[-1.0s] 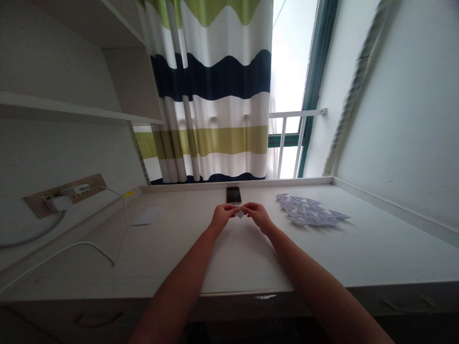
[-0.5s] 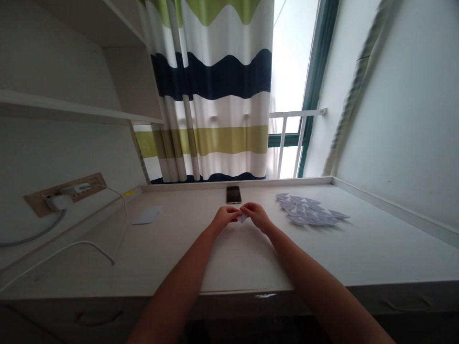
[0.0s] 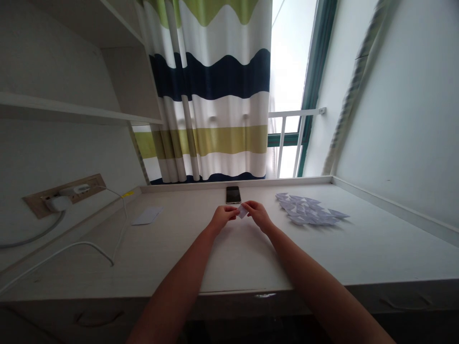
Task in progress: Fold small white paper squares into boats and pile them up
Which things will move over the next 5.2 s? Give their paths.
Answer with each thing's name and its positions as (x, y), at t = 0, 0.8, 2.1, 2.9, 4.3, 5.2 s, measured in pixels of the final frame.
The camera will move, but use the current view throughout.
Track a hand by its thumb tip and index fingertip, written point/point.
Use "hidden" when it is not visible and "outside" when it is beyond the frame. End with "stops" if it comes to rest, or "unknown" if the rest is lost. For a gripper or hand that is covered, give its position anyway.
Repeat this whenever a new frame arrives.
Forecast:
right hand: (241, 204)/(241, 207) (240, 206)/(242, 208) (239, 211)/(244, 211) stops

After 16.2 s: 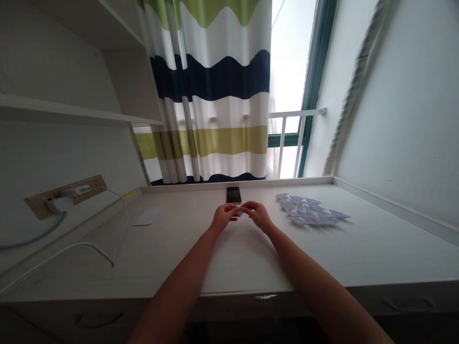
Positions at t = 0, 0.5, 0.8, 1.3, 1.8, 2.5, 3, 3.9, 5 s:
left hand: (241, 208)/(240, 209) (238, 205)/(237, 205) (236, 203)/(236, 203) (234, 202)/(234, 202) (233, 201)/(233, 201) (240, 209)/(238, 206) (240, 210)/(239, 209) (239, 209)/(240, 207) (240, 206)/(236, 203)
right hand: (240, 208)/(241, 209) (242, 206)/(242, 207) (243, 204)/(245, 205) (244, 202)/(247, 204) (245, 201)/(248, 203) (243, 206)/(244, 202) stops

